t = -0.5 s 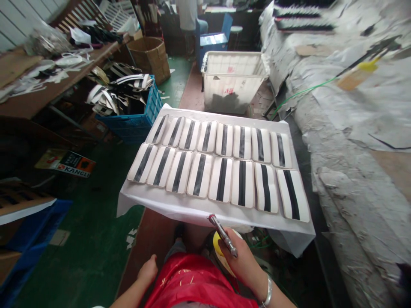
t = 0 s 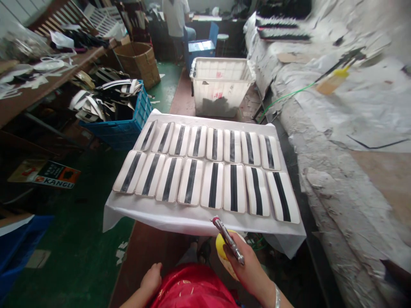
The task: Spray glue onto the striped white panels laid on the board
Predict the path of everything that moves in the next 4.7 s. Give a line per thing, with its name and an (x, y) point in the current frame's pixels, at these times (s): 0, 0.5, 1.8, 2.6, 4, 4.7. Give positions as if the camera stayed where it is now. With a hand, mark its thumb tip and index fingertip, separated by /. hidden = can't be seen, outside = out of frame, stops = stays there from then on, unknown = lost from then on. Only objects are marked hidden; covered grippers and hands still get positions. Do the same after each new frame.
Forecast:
metal glue spray gun with yellow-lidded bottle: (227, 244) (220, 215) (238, 194) (249, 204) (255, 262) (237, 254)
right hand: (224, 243)/(221, 241) (217, 214)/(215, 212) (236, 192)/(234, 188) (248, 202)/(246, 197) (253, 260)/(248, 253) (235, 255)/(231, 249)

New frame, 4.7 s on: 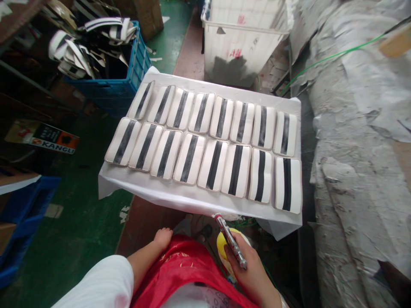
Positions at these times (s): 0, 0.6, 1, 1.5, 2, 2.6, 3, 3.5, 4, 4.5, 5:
metal glue spray gun with yellow-lidded bottle: (229, 245) (230, 235) (225, 220) (227, 191) (226, 187) (225, 229) (234, 228) (238, 195) (240, 224) (234, 219) (237, 215)
left hand: (169, 235)/(171, 236) (167, 230)/(169, 233) (164, 228)/(166, 230) (163, 223)/(165, 226) (161, 223)/(163, 227) (172, 215)/(174, 216) (189, 185)/(191, 185) (182, 215)/(185, 215) (162, 233)/(161, 237) (163, 238)/(163, 240) (160, 241)/(161, 241)
right hand: (226, 246)/(223, 238) (228, 235)/(224, 226) (222, 219)/(218, 212) (225, 187)/(223, 184) (224, 184)/(223, 181) (222, 229)/(219, 226) (230, 226)/(228, 220) (236, 193)/(235, 187) (239, 222)/(236, 214) (233, 217)/(230, 208) (234, 212)/(231, 206)

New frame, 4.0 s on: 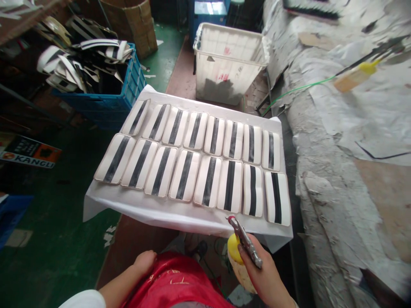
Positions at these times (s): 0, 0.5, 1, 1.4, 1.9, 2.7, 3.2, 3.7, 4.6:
metal glue spray gun with yellow-lidded bottle: (240, 247) (235, 242) (237, 238) (246, 234) (257, 287) (258, 302) (254, 283) (247, 234) (246, 211)
left hand: (155, 257)/(155, 262) (157, 263)/(156, 266) (154, 267)/(154, 267) (155, 269)/(156, 269) (160, 283)/(160, 285) (159, 286)/(160, 283) (182, 200)/(185, 199) (186, 190)/(188, 190) (189, 188)/(192, 188)
right hand: (239, 245)/(236, 236) (234, 242)/(230, 230) (235, 236)/(231, 229) (245, 232)/(242, 222) (256, 284)/(249, 270) (254, 303)/(247, 289) (251, 287)/(244, 275) (246, 233)/(240, 225) (245, 209)/(240, 204)

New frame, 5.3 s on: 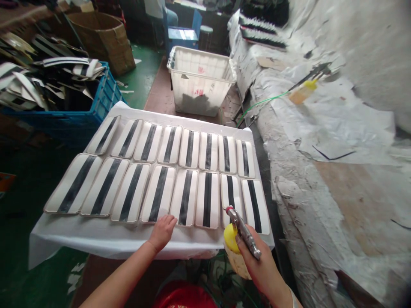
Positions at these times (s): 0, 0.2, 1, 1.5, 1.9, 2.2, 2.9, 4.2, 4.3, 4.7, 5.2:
metal glue spray gun with yellow-lidded bottle: (238, 238) (240, 237) (242, 240) (247, 253) (243, 248) (244, 258) (236, 235) (235, 238) (234, 237) (231, 231) (227, 228)
left hand: (171, 223)/(177, 220) (189, 217)/(196, 211) (194, 207)/(194, 206) (194, 208)/(197, 200) (191, 201)/(194, 195) (187, 199)/(192, 193) (195, 206)/(194, 200) (176, 192)/(176, 194) (176, 192)/(175, 193) (189, 197)/(193, 193) (190, 199)/(190, 188)
right hand: (236, 235)/(234, 227) (238, 235)/(235, 227) (240, 239)/(235, 231) (246, 251)/(240, 242) (240, 248)/(235, 242) (242, 259)/(236, 249) (234, 233)/(230, 225) (235, 239)/(231, 228) (234, 237)/(231, 226) (230, 231)/(227, 222) (227, 227)/(224, 218)

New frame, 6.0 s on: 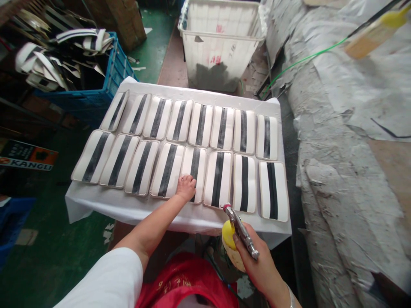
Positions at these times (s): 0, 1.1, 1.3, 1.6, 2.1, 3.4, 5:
metal glue spray gun with yellow-lidded bottle: (236, 235) (235, 271) (237, 259) (238, 265) (241, 291) (249, 285) (272, 241)
left hand: (194, 188)/(194, 185) (168, 253)/(167, 256) (161, 262)/(159, 268) (161, 269)/(161, 271) (157, 273)/(164, 266) (170, 266)/(169, 260) (241, 235)/(243, 222)
right hand: (235, 234)/(231, 224) (233, 270)/(228, 257) (235, 260)/(231, 246) (234, 265)/(229, 251) (238, 292)/(233, 279) (248, 289)/(242, 279) (273, 239)/(267, 226)

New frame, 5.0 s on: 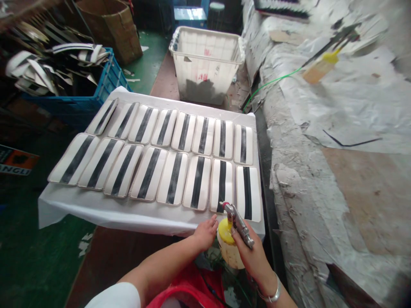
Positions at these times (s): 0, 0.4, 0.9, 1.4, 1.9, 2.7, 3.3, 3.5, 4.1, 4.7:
metal glue spray gun with yellow-lidded bottle: (232, 231) (243, 212) (246, 208) (242, 202) (251, 217) (257, 261) (246, 234) (244, 216) (228, 232) (235, 251)
left hand: (216, 233)/(219, 222) (216, 224)/(217, 211) (216, 225)/(218, 212) (217, 226)/(218, 212) (218, 227)/(218, 212) (214, 259)/(216, 245) (160, 285)/(164, 268) (161, 280)/(165, 263) (156, 275)/(159, 262) (162, 276)/(162, 262)
right hand: (232, 229)/(230, 219) (242, 208)/(239, 203) (246, 204)/(243, 198) (241, 198)/(238, 193) (251, 214)/(246, 206) (256, 260)/(249, 253) (245, 234)/(240, 227) (241, 214)/(239, 206) (225, 231)/(222, 227) (232, 252)/(230, 250)

